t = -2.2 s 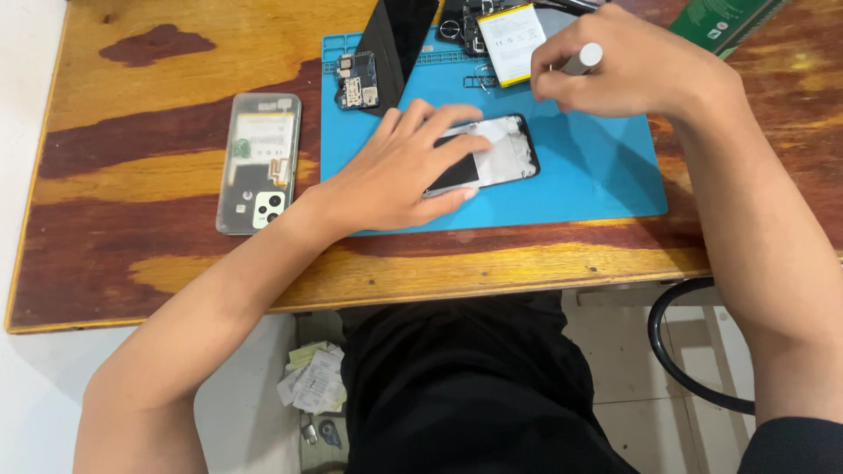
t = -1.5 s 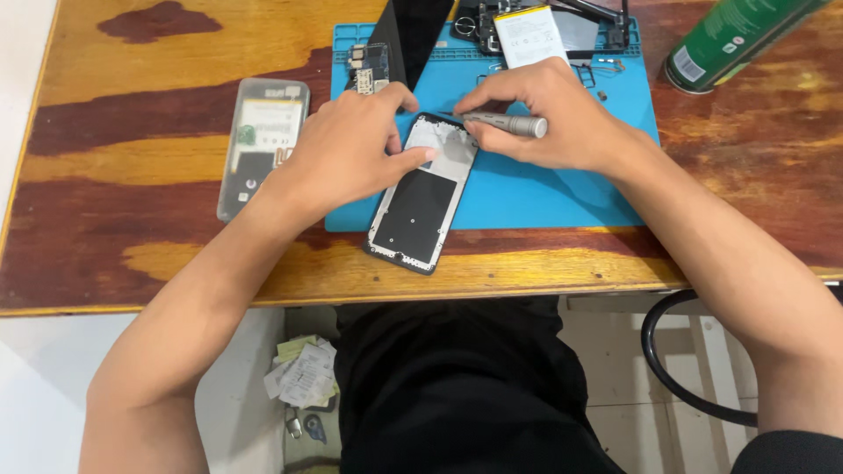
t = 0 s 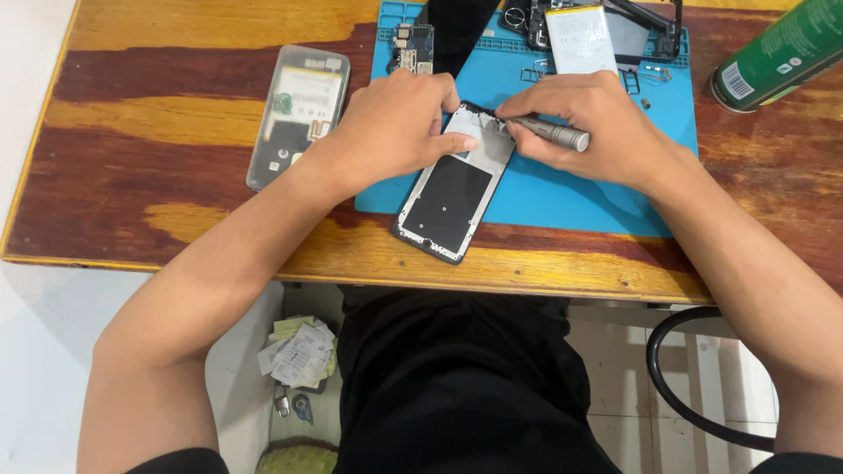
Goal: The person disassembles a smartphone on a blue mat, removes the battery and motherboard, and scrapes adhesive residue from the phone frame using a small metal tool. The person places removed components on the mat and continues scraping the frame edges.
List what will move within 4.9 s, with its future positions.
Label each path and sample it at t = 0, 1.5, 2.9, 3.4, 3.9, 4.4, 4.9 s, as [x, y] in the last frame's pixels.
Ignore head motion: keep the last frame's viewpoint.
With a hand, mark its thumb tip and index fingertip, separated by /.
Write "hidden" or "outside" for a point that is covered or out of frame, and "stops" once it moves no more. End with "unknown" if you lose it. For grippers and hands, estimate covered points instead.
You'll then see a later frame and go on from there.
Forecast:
silver metal scraping tool: [545, 130] [538, 132] [542, 137] [541, 137] [538, 138] [552, 129] [583, 87]
left hand: [468, 145]/[443, 115] [473, 146]/[448, 115] [473, 146]/[449, 112] [473, 144]/[448, 111] [473, 143]/[448, 113] [469, 145]/[445, 120] [494, 211]/[454, 116]
right hand: [513, 133]/[504, 116] [507, 136]/[498, 115] [508, 141]/[500, 120] [507, 141]/[501, 121] [507, 140]/[501, 122] [512, 122]/[505, 103] [534, 90]/[536, 82]

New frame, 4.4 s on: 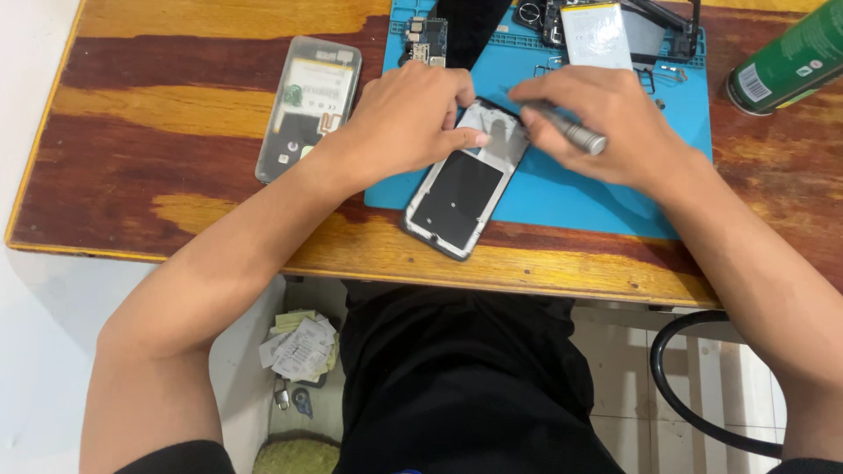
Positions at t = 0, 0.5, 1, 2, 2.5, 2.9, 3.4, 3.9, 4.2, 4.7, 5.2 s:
phone frame with silver and black plate: [466, 179] [480, 173] [473, 139] [472, 136] [471, 139] [467, 140] [467, 140] [467, 140] [474, 125] [493, 139] [512, 154]
silver metal scraping tool: [566, 126] [598, 85] [622, 75] [604, 104] [604, 86] [624, 77] [614, 88] [635, 67] [646, 68] [647, 61] [667, 62]
left hand: [479, 141]/[455, 114] [503, 208]/[465, 111] [484, 186]/[503, 108] [483, 182]/[503, 102] [482, 183]/[500, 104] [525, 127]/[524, 91] [542, 388]/[612, 357] [474, 184]/[464, 88] [493, 154]/[452, 82] [475, 176]/[498, 80] [512, 222]/[501, 99]
right hand: [525, 118]/[519, 98] [548, 86]/[550, 77] [567, 47]/[562, 84] [553, 72]/[560, 102] [563, 66]/[570, 92] [575, 43]/[559, 74] [561, 60]/[548, 84] [591, 26]/[567, 66] [598, 27]/[574, 72] [607, 17]/[579, 51] [629, 6]/[594, 44]

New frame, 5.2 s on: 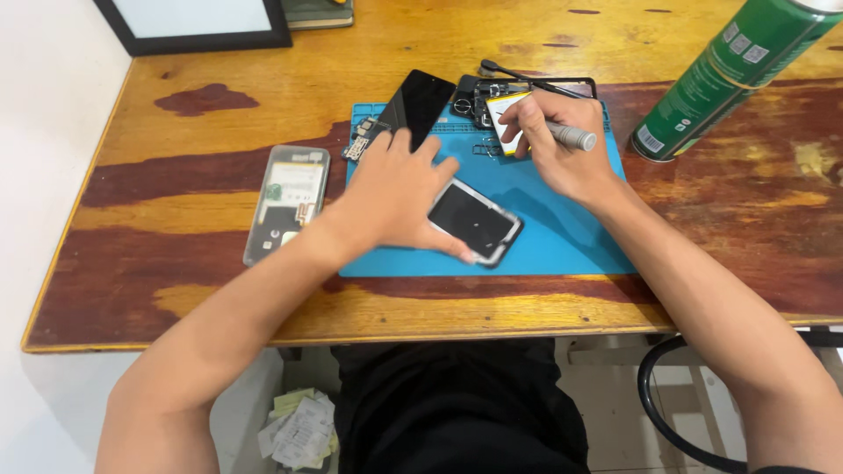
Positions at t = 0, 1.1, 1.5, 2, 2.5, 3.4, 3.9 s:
silver metal scraping tool: [558, 133] [464, 196] [457, 206] [456, 206] [455, 206] [451, 201] [452, 191]
left hand: [464, 270]/[442, 171] [393, 245]/[326, 209] [397, 258]/[337, 208] [397, 271]/[335, 216] stops
right hand: [518, 98]/[505, 124] [441, 206]/[430, 192] [433, 213]/[418, 202] [433, 213]/[418, 206] [434, 213]/[418, 205] [428, 208]/[413, 200] [429, 191]/[416, 191]

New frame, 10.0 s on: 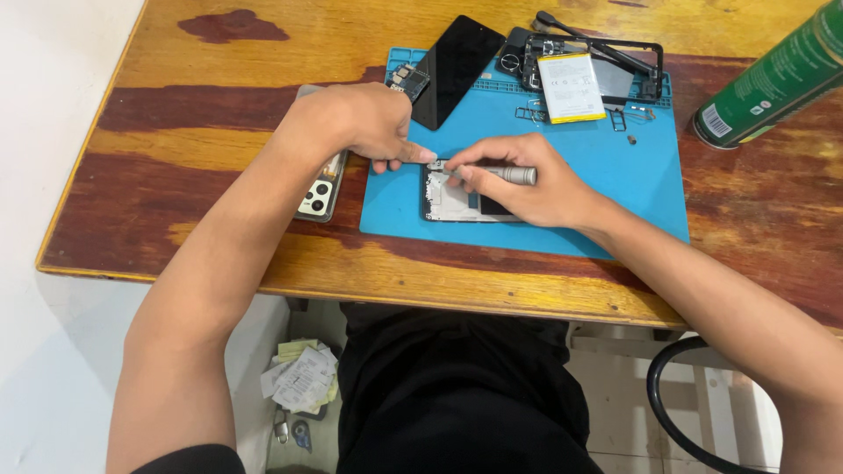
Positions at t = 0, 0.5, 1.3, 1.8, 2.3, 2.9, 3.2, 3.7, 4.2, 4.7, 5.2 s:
silver metal scraping tool: [491, 174] [497, 182] [499, 188] [498, 191] [500, 193] [495, 183] [494, 174] [496, 170] [496, 174] [493, 172] [496, 159]
left hand: [433, 166]/[383, 168] [429, 164]/[382, 166] [429, 164]/[383, 167] [430, 165]/[384, 167] [431, 164]/[383, 167] [429, 166]/[383, 168] [432, 165]/[386, 168] [421, 212]/[369, 172] stops
right hand: [465, 179]/[449, 173] [466, 187]/[449, 184] [467, 194]/[450, 195] [468, 197]/[451, 200] [468, 206]/[451, 210] [467, 186]/[448, 189] [465, 180]/[449, 178] [466, 173]/[450, 167] [467, 177]/[449, 175] [462, 176]/[446, 170] [465, 158]/[449, 160]

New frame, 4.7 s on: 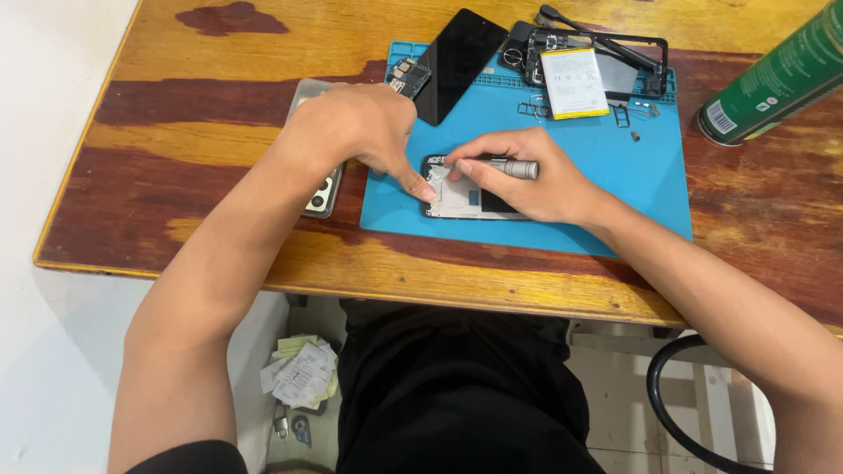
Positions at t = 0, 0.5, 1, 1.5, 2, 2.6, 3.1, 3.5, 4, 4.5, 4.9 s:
silver metal scraping tool: [494, 166] [496, 152] [487, 182] [512, 181] [510, 174] [497, 176] [497, 177] [519, 166] [570, 143] [558, 150] [560, 150]
left hand: [420, 212]/[363, 165] [424, 210]/[367, 165] [423, 210]/[365, 161] [434, 202]/[369, 161] [441, 208]/[373, 158] [443, 209]/[378, 158] [440, 209]/[375, 162] [442, 209]/[376, 163] [441, 199]/[399, 165] stops
right hand: [462, 170]/[446, 164] [465, 152]/[448, 153] [465, 179]/[456, 162] [484, 181]/[475, 167] [482, 181]/[468, 168] [471, 183]/[456, 164] [469, 184]/[455, 164] [489, 168]/[477, 156] [536, 152]/[522, 144] [531, 159]/[516, 155] [531, 161]/[515, 156]

